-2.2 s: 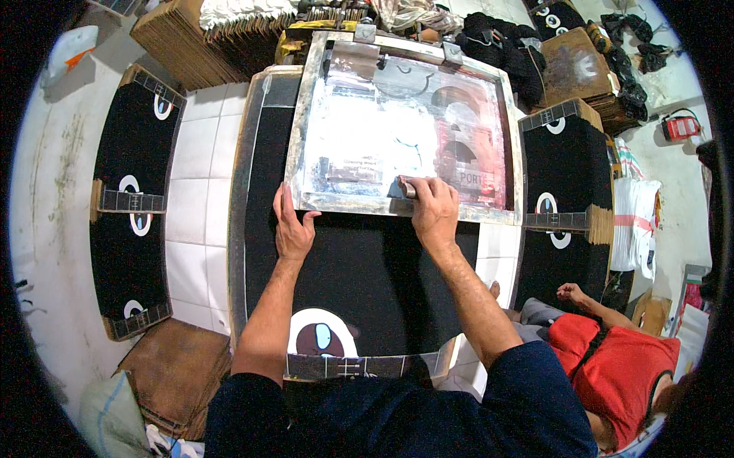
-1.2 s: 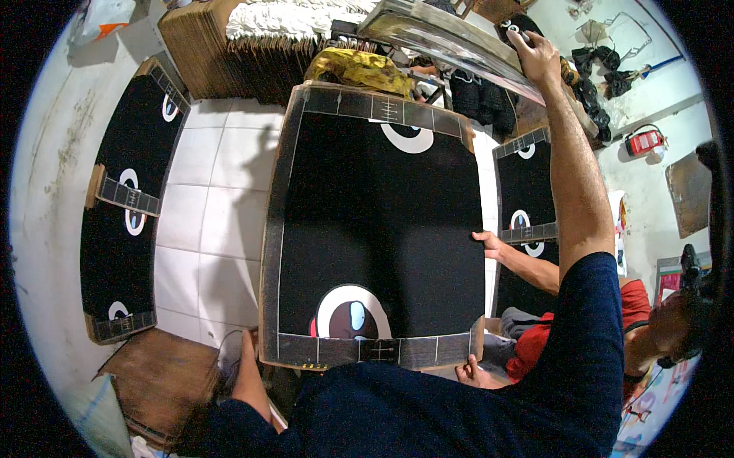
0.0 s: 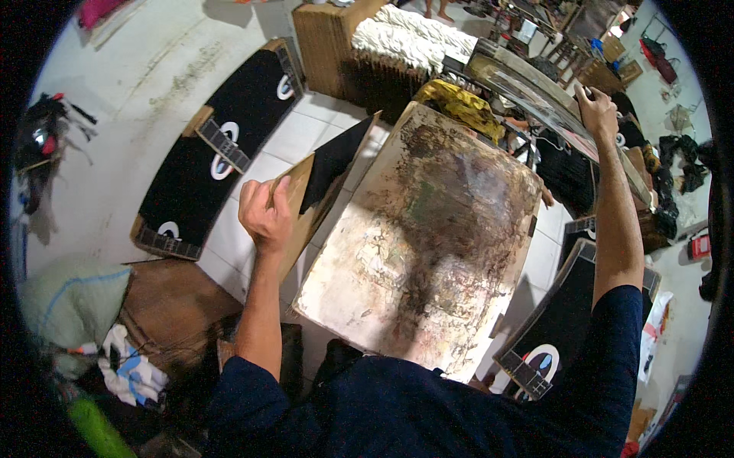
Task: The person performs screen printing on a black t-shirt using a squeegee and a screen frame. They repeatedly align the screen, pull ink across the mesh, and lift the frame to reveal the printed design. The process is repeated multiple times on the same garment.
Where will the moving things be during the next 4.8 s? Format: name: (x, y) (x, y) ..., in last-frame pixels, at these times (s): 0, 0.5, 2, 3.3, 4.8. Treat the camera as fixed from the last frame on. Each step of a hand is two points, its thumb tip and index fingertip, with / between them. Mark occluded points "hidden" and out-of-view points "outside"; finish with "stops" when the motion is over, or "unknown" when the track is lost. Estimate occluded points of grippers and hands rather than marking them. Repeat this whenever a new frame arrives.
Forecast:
screen printing frame: (550, 112) (537, 114) (557, 123) (563, 92) (493, 179)
small reddish-brown squeegee: (589, 95) (570, 93) (586, 101) hidden (502, 161)
board with black printed shirt: (321, 183) (399, 238) (427, 250) stops
left hand: (284, 180)/(280, 188) (472, 369)/(482, 356) (308, 294)/(287, 278) (458, 247)/(467, 216) (424, 226)/(404, 182)
right hand: (577, 86)/(590, 89) (561, 87)/(573, 89) (573, 91)/(585, 103) (586, 63)/(596, 78) (502, 170)/(500, 163)

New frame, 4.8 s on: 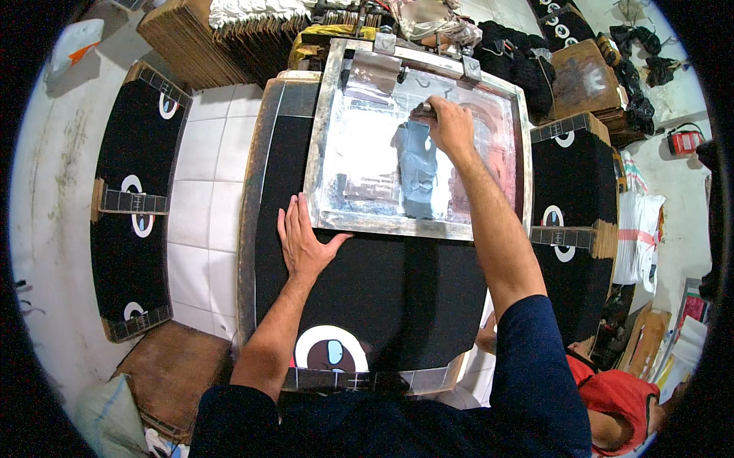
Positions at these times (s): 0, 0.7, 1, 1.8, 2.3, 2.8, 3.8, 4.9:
screen printing frame: (422, 142) (419, 143) (419, 142) (411, 140) (408, 138) (409, 138) (410, 140) (405, 140)
small reddish-brown squeegee: (429, 112) (431, 135) (432, 166) (429, 218) stops
wide gray squeegee: (374, 73) (374, 73) (374, 73) (374, 72) (372, 147) (374, 144) (381, 122) (379, 113)
right hand: (432, 120)/(428, 112) (434, 143)/(433, 135) (436, 172)/(438, 166) (375, 84)/(377, 59) (387, 149)/(382, 137) (389, 144)/(383, 132) (393, 133)/(387, 112) (390, 120)/(391, 99)

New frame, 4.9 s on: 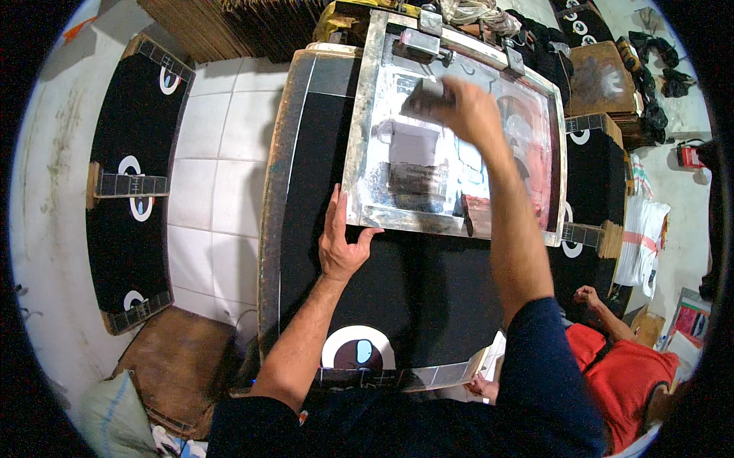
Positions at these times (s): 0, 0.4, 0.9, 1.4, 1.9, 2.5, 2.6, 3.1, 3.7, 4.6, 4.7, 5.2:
screen printing frame: (456, 133) (461, 134) (468, 137) (466, 137) (475, 140) (581, 65) (581, 52) (547, 22) (538, 16) (565, 50) (568, 43) (574, 42)
small reddish-brown squeegee: (479, 215) (479, 215) (489, 173) (475, 99) (478, 211) (638, 70) (641, 57) hidden hidden (608, 11) (607, 10) (619, 24)
wide gray squeegee: (431, 100) (425, 53) stops
board with black printed shirt: hidden hidden hidden hidden hidden hidden hidden (296, 231) (289, 236) (369, 325) (375, 303) (350, 215)
left hand: (381, 227)/(341, 192) (381, 228)/(327, 191) (378, 224)/(331, 189) (374, 224)/(329, 192) (371, 216)/(332, 186) (301, 140)/(257, 97) (251, 203)/(234, 192) (268, 328)/(278, 322) (257, 328)/(256, 327) (499, 411)/(511, 403) (494, 394)/(505, 384) (256, 344)/(260, 347)
right hand: (436, 107)/(439, 85) (438, 70)/(445, 44) (487, 184)/(488, 166) (471, 103)/(471, 85) (475, 215)/(477, 201) (617, 51)/(619, 53) (621, 37)/(626, 37) (632, 20)/(631, 24) (632, 21)/(629, 20) outside/(601, 1) outside/(600, 1) (607, 12)/(609, 11)

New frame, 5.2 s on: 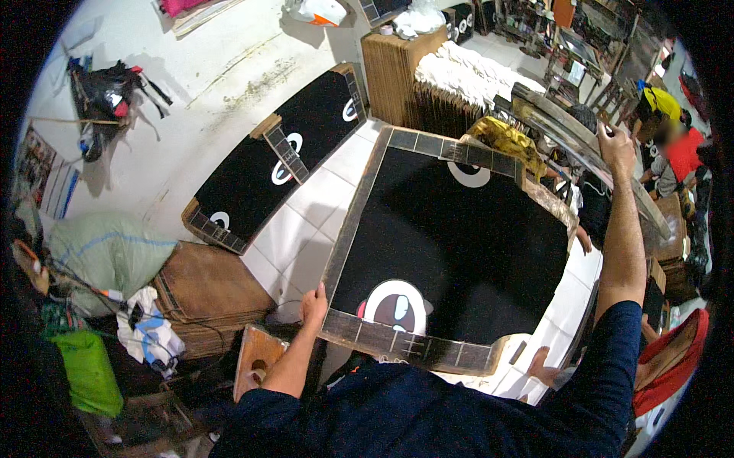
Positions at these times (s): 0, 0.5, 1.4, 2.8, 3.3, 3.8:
screen printing frame: (587, 149) (583, 152) (590, 157) (533, 216) (529, 210) (528, 208)
small reddish-brown squeegee: (609, 131) (606, 137) hidden (541, 203) (539, 209) (533, 223)
board with black printed shirt: (442, 246) (481, 274) (466, 277) (466, 271) stops
left hand: (324, 286)/(319, 296) (352, 270)/(342, 288) (348, 295)/(330, 280) (460, 246)/(448, 204) stops
right hand: (600, 124)/(612, 127) (595, 132)/(609, 133) (608, 113)/(615, 121) (539, 209)/(539, 204) (538, 215)/(538, 209) (531, 229)/(535, 224)

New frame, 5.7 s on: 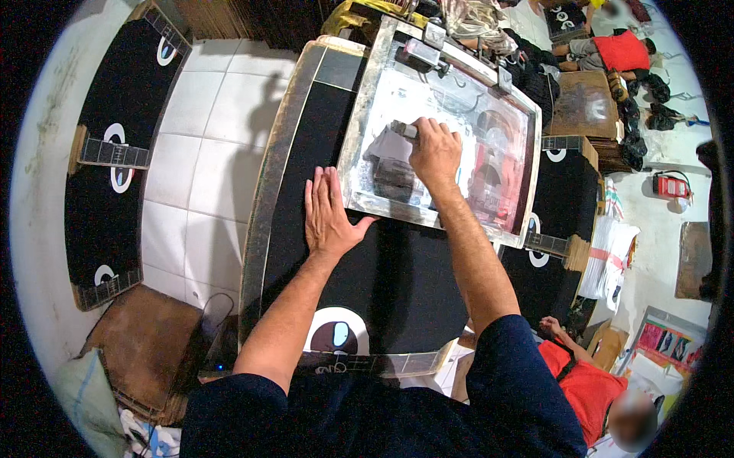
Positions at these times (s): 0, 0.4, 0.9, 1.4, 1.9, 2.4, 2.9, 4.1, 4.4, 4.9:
screen printing frame: (445, 135) (442, 132) (438, 128) (439, 129) (443, 131) (449, 138) hidden (557, 93) (555, 65) (536, 41)
small reddish-brown squeegee: hidden hidden (454, 208) (454, 208) (454, 208) (462, 175) (459, 108) (610, 106) (623, 85) hidden
wide gray squeegee: (413, 133) (419, 122) (422, 92) (409, 138) (424, 56) (423, 61) (423, 61) hidden hidden hidden
right hand: (419, 135)/(420, 124) (421, 135)/(423, 117) (418, 107)/(428, 78) (414, 151)/(420, 132) (436, 60)/(445, 40) (468, 187)/(468, 172) (462, 116)/(463, 96) (602, 92)/(608, 94) (609, 72)/(618, 75) (632, 71)/(627, 68)

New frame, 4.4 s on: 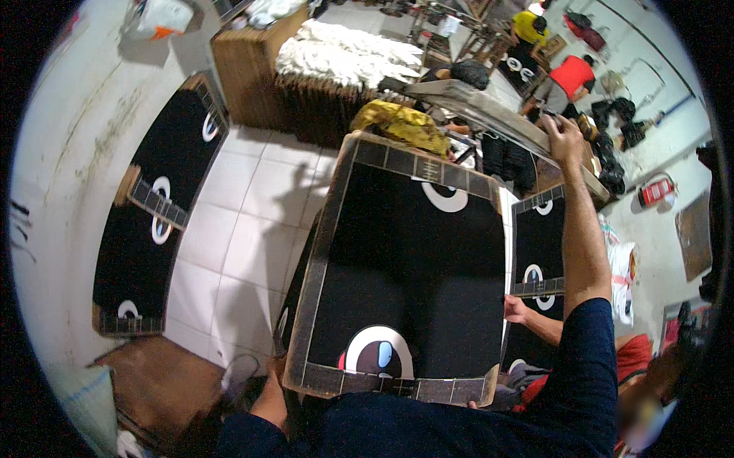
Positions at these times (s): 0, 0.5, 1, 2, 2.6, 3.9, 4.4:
screen printing frame: (510, 128) (498, 116) (494, 109) (519, 130) (517, 136) (525, 146) (529, 150)
small reddish-brown squeegee: (557, 121) hidden hidden (530, 106) (544, 116) hidden hidden
board with black printed shirt: (295, 286) (303, 279) (294, 241) (355, 264) (406, 265) (399, 282) (398, 279)
left hand: (285, 352)/(284, 356) (283, 360)/(279, 355) (257, 314)/(250, 313) (295, 344)/(264, 342) (273, 332)/(278, 348) (301, 347)/(271, 332) (301, 349)/(274, 332)
right hand: (544, 117)/(555, 116) (564, 108)/(563, 107) (553, 101)/(561, 101) (531, 104)/(534, 104) (532, 112)/(544, 107) (549, 94)/(552, 96) (549, 90)/(553, 93)

